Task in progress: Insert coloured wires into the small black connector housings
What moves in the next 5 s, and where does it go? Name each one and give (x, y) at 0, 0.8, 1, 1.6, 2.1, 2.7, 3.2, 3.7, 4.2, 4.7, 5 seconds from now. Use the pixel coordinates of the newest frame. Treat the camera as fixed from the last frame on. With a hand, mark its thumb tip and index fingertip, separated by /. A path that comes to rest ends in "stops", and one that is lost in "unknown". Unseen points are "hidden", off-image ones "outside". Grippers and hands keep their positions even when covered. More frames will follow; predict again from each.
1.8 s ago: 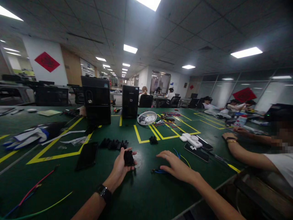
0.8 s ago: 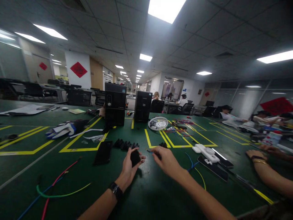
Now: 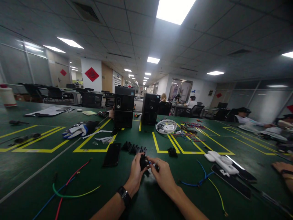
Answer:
black connector housing: (144, 162) (147, 165) (145, 164) (145, 161) (149, 168) (147, 166) (154, 155) (152, 153) stops
black connector housing: (172, 152) (172, 152) (172, 152) (172, 152) (172, 152) (172, 152) (172, 152) (169, 155) (165, 160) (152, 168) (153, 169)
short blue wire: (152, 164) (150, 165) (148, 167) (151, 161) (125, 167) (87, 174) stops
left hand: (141, 154)/(144, 154) (144, 156)/(147, 157) (141, 155)/(145, 156) (140, 154)/(141, 150) (144, 156)/(149, 156) (143, 156)/(151, 157) (156, 165)/(154, 163) (162, 177)/(163, 177) (151, 158)/(154, 160) (150, 159)/(151, 156) (150, 159)/(152, 156)
right hand: (152, 165)/(147, 158) (153, 168)/(146, 159) (151, 171)/(144, 159) (157, 168)/(151, 164) (146, 155)/(143, 152) (141, 174)/(138, 159) (158, 159)/(154, 147) (159, 154)/(158, 141) (166, 168)/(161, 150) (186, 185)/(182, 176) (184, 174)/(183, 175)

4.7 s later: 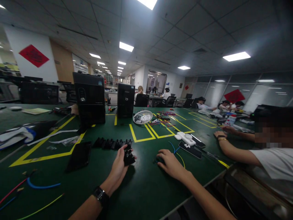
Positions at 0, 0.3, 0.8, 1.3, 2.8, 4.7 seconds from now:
black connector housing: (129, 156) (129, 157) (126, 156) (126, 155) (130, 156) (120, 154)
blue wire: (173, 147) (172, 146) (167, 129) (158, 157) (161, 158) (5, 186)
left hand: (125, 149)/(127, 146) (125, 149)/(128, 146) (123, 148)/(128, 147) (123, 147)/(129, 147) (128, 152)/(132, 150) (115, 146)/(123, 144)
right hand: (159, 162)/(156, 156) (157, 154)/(156, 155) (166, 133)/(165, 134) (135, 154)/(131, 148) (133, 155)/(136, 159) (110, 157)/(103, 146)

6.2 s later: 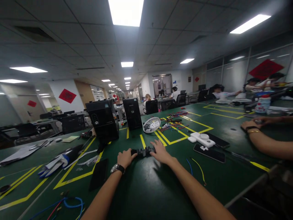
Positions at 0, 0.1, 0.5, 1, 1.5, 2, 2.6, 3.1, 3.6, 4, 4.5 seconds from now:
row of black connector housings: (143, 152) (151, 150) (164, 145) stops
black connector housing: hidden hidden hidden (151, 149) (144, 157) (134, 162) (138, 162) (137, 164) (131, 161) stops
yellow-green wire: (201, 169) (201, 169) (201, 169) (202, 173) (204, 177) (140, 157) (140, 161) (140, 164) (136, 165) (133, 166) (131, 167)
left hand: (137, 154)/(132, 152) (144, 151)/(138, 150) (153, 153)/(150, 147) (151, 152)/(149, 144) (146, 161)/(143, 153) (139, 166)/(133, 155) (136, 167)/(134, 154) (134, 161)/(135, 155) (133, 161)/(132, 154) (124, 157)/(127, 153) (122, 160)/(122, 154)
right hand: (152, 153)/(151, 142) (163, 146)/(160, 137) (205, 165)/(194, 156) (198, 169)/(188, 163) (206, 172)/(206, 178) (140, 156)/(137, 155) (140, 163)/(135, 160) (139, 166)/(133, 163) (137, 171)/(131, 168) (136, 167)/(133, 169) (134, 172)/(131, 172)

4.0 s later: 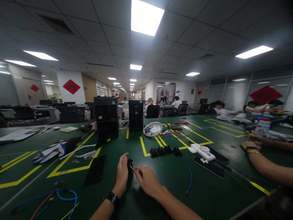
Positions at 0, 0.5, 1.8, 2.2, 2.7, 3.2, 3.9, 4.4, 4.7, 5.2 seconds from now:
black connector housing: (130, 165) (128, 164) (132, 165) (124, 160) (119, 163) stops
black connector housing: hidden hidden hidden hidden (142, 158) (130, 167) (128, 166) (129, 167) (130, 167) (133, 167)
short blue wire: (191, 179) (191, 179) (191, 179) (191, 179) (191, 179) (191, 179) (136, 164) (134, 166) (134, 166) (138, 167)
left hand: (126, 157)/(128, 153) (123, 159)/(123, 153) (123, 157)/(126, 156) (126, 158)/(124, 152) (128, 158)/(128, 153) (129, 158)/(129, 157) (125, 157)/(126, 155) (127, 159)/(130, 156) (128, 159)/(131, 156) (131, 159)/(133, 158)
right hand: (137, 169)/(133, 171) (134, 174)/(131, 173) (134, 172)/(132, 159) (131, 166)/(131, 153) (144, 160)/(142, 153) (168, 176)/(158, 171) (138, 166)/(134, 164) (134, 166)/(129, 163) (135, 166)/(129, 162) (136, 167)/(131, 163)

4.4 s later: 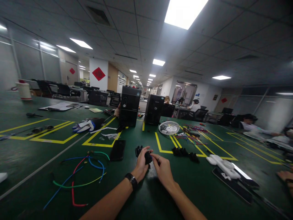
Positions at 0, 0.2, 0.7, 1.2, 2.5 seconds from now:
black connector housing: (148, 158) (149, 157) (152, 159) (152, 156) (154, 161)
short blue wire: (154, 158) (155, 158) (158, 160) (158, 160) (105, 161)
right hand: (154, 158)/(149, 154) (155, 158)/(149, 153) (156, 160)/(151, 154) (160, 162)/(156, 154) (152, 167)/(149, 152)

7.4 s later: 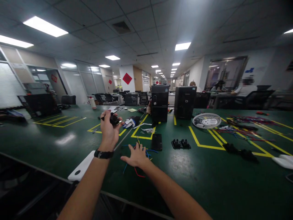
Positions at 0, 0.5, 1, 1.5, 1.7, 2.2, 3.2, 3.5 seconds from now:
black connector housing: (114, 120) (144, 128) (199, 156) (198, 161) (197, 160) (187, 151) stops
bunch of coloured wires: (136, 163) (171, 179) (276, 187) outside stops
long blue wire: hidden (151, 178) (246, 183) (245, 179) (243, 163) (214, 161) (217, 195) (217, 191)
left hand: (110, 111)/(110, 111) (143, 122)/(144, 121) (196, 146)/(197, 148) (194, 151)/(196, 153) (194, 150)/(196, 152) (183, 143)/(187, 143) stops
right hand: (122, 159)/(130, 145) (168, 193)/(160, 180) (284, 201)/(259, 186) (249, 180)/(243, 176) (250, 164)/(243, 162) (211, 140)/(204, 135) (196, 154)/(189, 149) (202, 150)/(196, 144)

